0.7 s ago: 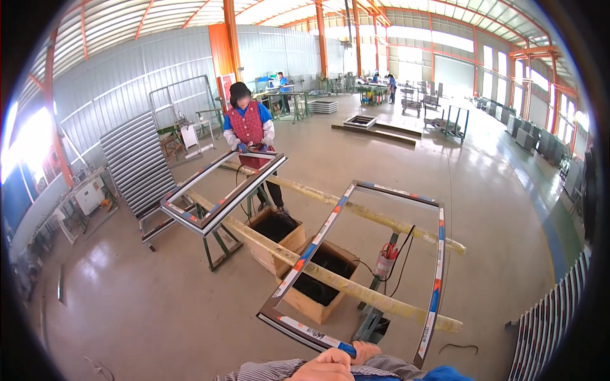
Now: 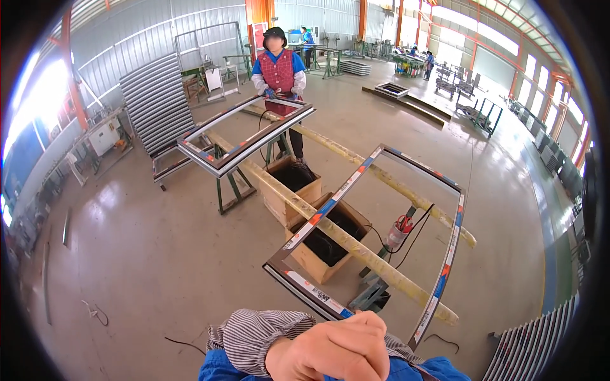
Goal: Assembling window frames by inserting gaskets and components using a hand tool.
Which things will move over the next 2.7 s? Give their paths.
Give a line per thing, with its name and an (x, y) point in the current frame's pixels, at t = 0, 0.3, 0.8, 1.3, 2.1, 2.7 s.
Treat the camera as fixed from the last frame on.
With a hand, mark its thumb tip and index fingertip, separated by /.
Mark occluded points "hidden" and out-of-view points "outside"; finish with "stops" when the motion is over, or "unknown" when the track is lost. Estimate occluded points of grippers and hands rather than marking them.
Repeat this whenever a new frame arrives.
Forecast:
brown window frame with colorful protective tape: (379, 238) (378, 241) (377, 241) (378, 244) (324, 225) (280, 180)
left hand: outside outside (369, 342)/(381, 338) (223, 363)/(219, 359) (196, 315)/(196, 315) (172, 271)/(172, 272)
right hand: (346, 326)/(358, 316) (345, 328)/(357, 317) (347, 328)/(357, 319) (345, 326)/(356, 318) (294, 289)/(310, 290) (257, 217)/(267, 222)

